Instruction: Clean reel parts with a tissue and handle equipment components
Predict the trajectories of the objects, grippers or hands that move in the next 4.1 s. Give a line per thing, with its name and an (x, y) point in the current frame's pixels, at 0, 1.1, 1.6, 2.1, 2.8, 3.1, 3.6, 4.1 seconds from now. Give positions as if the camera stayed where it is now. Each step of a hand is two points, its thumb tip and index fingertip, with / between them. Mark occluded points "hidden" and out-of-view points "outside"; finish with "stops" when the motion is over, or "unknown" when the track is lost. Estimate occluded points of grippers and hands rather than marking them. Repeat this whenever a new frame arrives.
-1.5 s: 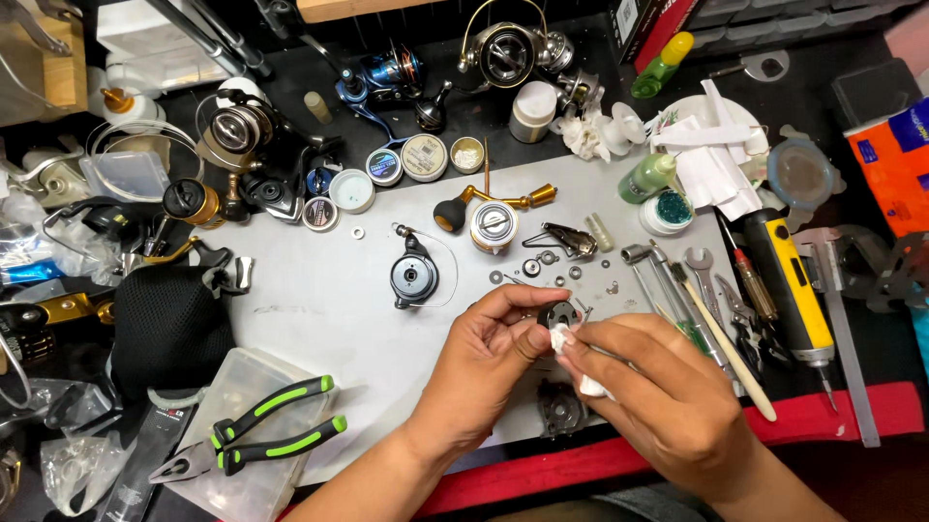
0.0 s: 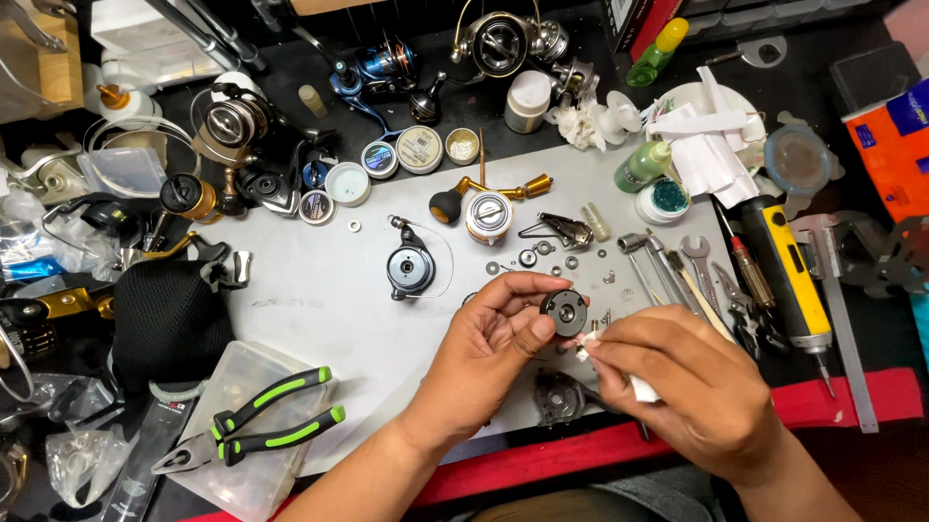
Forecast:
round black reel clutch: (563, 312) (550, 323) (553, 323) (559, 321) (567, 341) stops
crumpled white tissue: (617, 365) (628, 363) (662, 342) (641, 391) (583, 344) (582, 343) (601, 362) (640, 364)
left hand: (552, 324)/(563, 291) (571, 344)/(564, 291) (573, 345)/(563, 293) (577, 344)/(569, 289) (581, 362)/(586, 313) (578, 361)/(588, 315) (576, 357)/(585, 313) (588, 365)/(588, 301)
right hand: (595, 359)/(599, 351) (592, 350)/(580, 335) (632, 339)/(623, 315) (644, 359)/(620, 369) (601, 352)/(590, 330) (602, 362)/(593, 335) (593, 370)/(592, 351) (617, 358)/(620, 342)

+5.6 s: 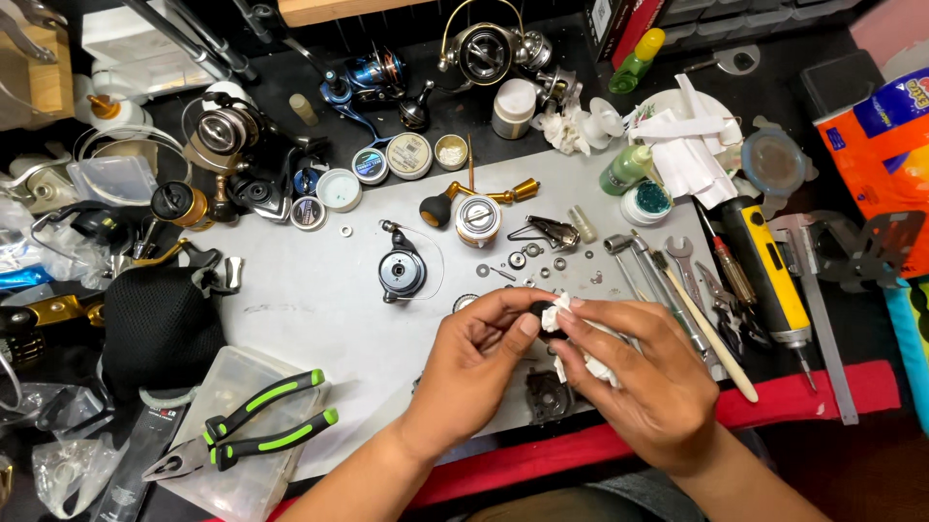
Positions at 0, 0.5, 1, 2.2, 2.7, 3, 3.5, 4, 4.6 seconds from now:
round black reel clutch: (547, 318) (541, 311) (559, 314) (526, 299) (510, 300) (527, 305) (522, 320) (548, 331) (540, 316)
crumpled white tissue: (578, 341) (561, 375) (601, 340) (783, 415) (710, 469) (678, 493) (603, 386) (624, 347) (612, 348)
left hand: (536, 319)/(554, 302) (526, 308)/(552, 300) (548, 323)/(558, 282) (543, 331)/(529, 273) (518, 324)/(523, 270) (543, 339)/(530, 282) (539, 355)/(530, 272) (567, 370)/(550, 305) (565, 350)/(538, 291)
right hand: (559, 343)/(567, 316) (541, 356)/(556, 355) (560, 338)/(579, 293) (750, 382)/(815, 400) unknown

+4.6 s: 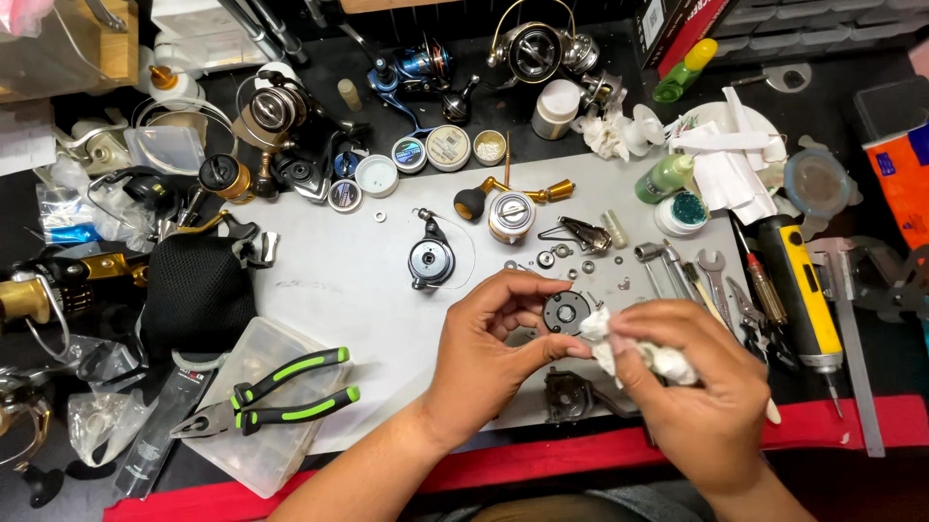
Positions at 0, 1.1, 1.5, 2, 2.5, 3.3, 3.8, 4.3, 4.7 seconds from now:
round black reel clutch: (566, 313) (577, 328) (584, 332) (590, 327) (588, 324) (575, 311) (600, 333) (692, 302) (655, 297)
crumpled white tissue: (636, 351) (654, 360) (665, 349) (656, 361) (668, 363) (723, 359) (680, 347) (756, 342) (701, 324)
left hand: (589, 349)/(566, 289) (599, 369)/(573, 308) (600, 368)/(585, 306) (596, 356)/(596, 298) (589, 348)/(589, 301) (590, 347)/(559, 296) (606, 367)/(590, 316) (589, 365)/(572, 294) (439, 299)/(476, 291)
right hand: (613, 342)/(618, 324) (620, 342)/(620, 329) (630, 334)/(640, 320) (611, 345)/(620, 331) (632, 337)/(630, 332) (713, 319)/(692, 327) (635, 315)/(623, 311) (678, 336)/(689, 286) (657, 326)/(646, 283)

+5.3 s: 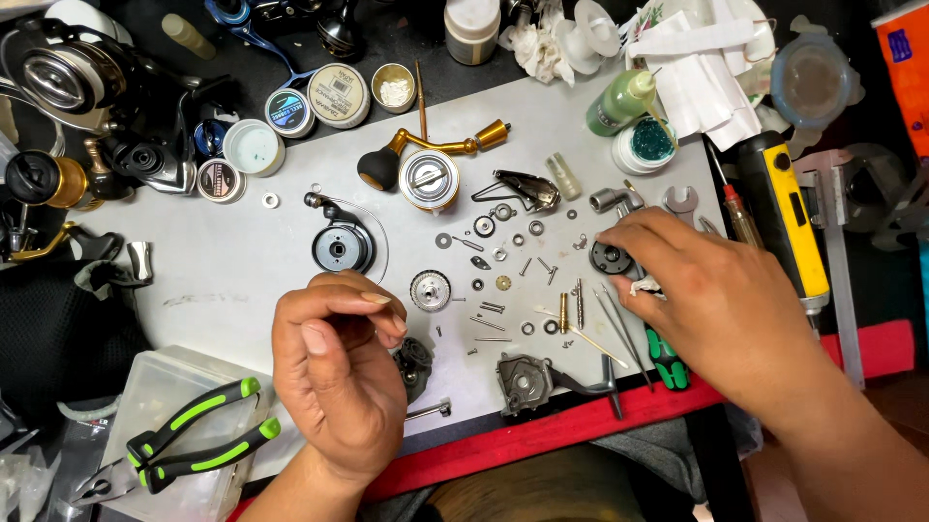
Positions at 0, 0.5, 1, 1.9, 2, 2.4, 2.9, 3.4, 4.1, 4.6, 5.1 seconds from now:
crumpled white tissue: (646, 287) (699, 255) (488, 321) (444, 265) (456, 266) (469, 291) (490, 313) (480, 296) (473, 310) (481, 323) (488, 313)
small metal ball bearing: (579, 242) (579, 242) (574, 238) (565, 231) (578, 236) (503, 311) hidden hidden hidden hidden hidden
left hand: (314, 327)/(369, 311) (344, 323)/(389, 305) (466, 325)/(452, 292) (424, 283)/(405, 277) (438, 285)/(412, 280) (436, 300)/(451, 291) (498, 339)/(493, 300) (468, 312)/(460, 276) (474, 315)/(473, 311) (478, 332)/(484, 333) (483, 327)/(481, 309)
right hand: (615, 290)/(608, 241) (658, 265)/(657, 225) (516, 336)/(520, 289) (561, 253)/(570, 234) (576, 259)/(581, 237) (496, 322)/(509, 311) (501, 362)/(491, 330) (544, 361)/(533, 329) (505, 356)/(497, 323) (514, 360)/(511, 342) (498, 359)/(505, 336)

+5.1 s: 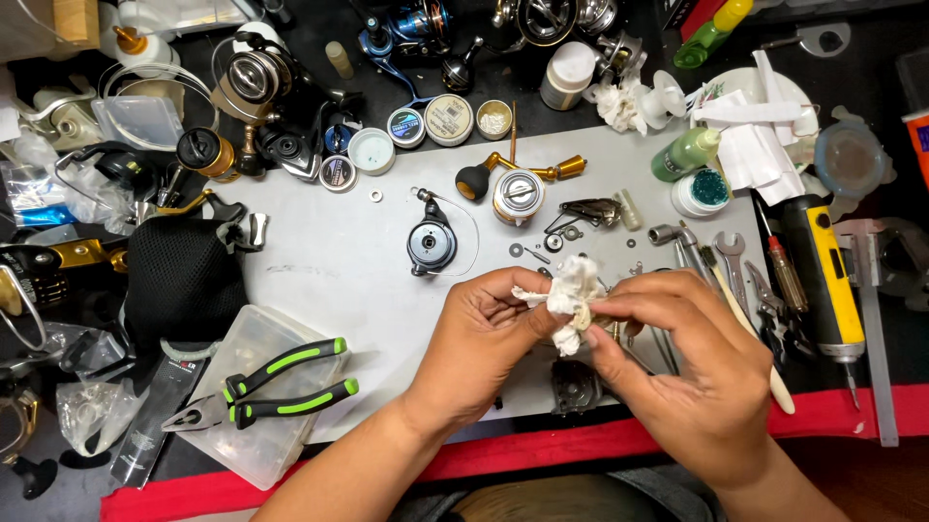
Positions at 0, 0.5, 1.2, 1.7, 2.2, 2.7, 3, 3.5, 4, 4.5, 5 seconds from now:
crumpled white tissue: (569, 300) (562, 296) (567, 304) (518, 340) (541, 328) (530, 325) (541, 330) (530, 320) stops
small metal ball bearing: hidden hidden (611, 335) (624, 339) (588, 339) (553, 334) (553, 333) (554, 331) (559, 331) stops
left hand: (564, 310)/(562, 297) (557, 298)/(563, 308) (559, 298)/(554, 309) (528, 318)/(551, 335) (583, 345)/(561, 306) (557, 344)/(556, 310) (570, 345)/(561, 312) (563, 335)/(556, 304) stops
right hand: (589, 325)/(600, 305) (572, 331)/(585, 302) (603, 342)/(627, 318) (616, 345)/(640, 326) (588, 354)/(603, 335) (579, 368)/(570, 336) (583, 371)/(570, 333) (613, 414)/(595, 361) (623, 392)/(616, 352) (645, 386)/(624, 356) (622, 383)/(609, 344)

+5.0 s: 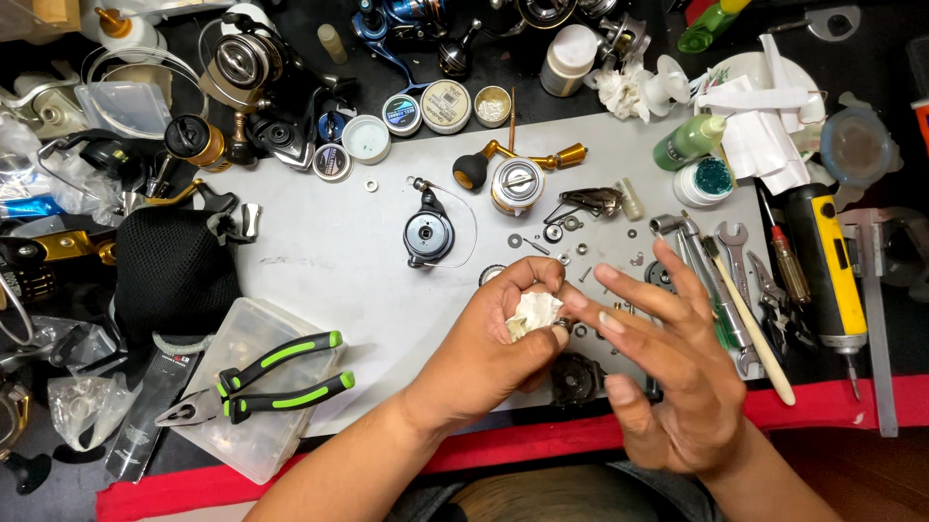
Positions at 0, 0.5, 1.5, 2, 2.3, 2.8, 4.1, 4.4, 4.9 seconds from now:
crumpled white tissue: (533, 313) (528, 308) (536, 315) (519, 320) (506, 298) (520, 283) (766, 422) (770, 370) (776, 282)
small metal ball bearing: (562, 325) (559, 319) (591, 334) (645, 259) (614, 240) (630, 258) stops
left hand: (565, 329)/(554, 297) (562, 324)/(549, 291) (579, 321)/(561, 293) (516, 279)/(540, 274) (476, 264)/(516, 257) (512, 276)/(510, 247) outside (448, 501)/(458, 446) (450, 278)/(396, 207)
right hand: (623, 379)/(611, 340) (636, 361)/(625, 333) (587, 340)/(597, 313) (644, 270)/(652, 261) (614, 250)/(628, 252) (740, 279)/(719, 260) (758, 408)/(755, 400) (766, 328)/(765, 305) (686, 363)/(687, 341)

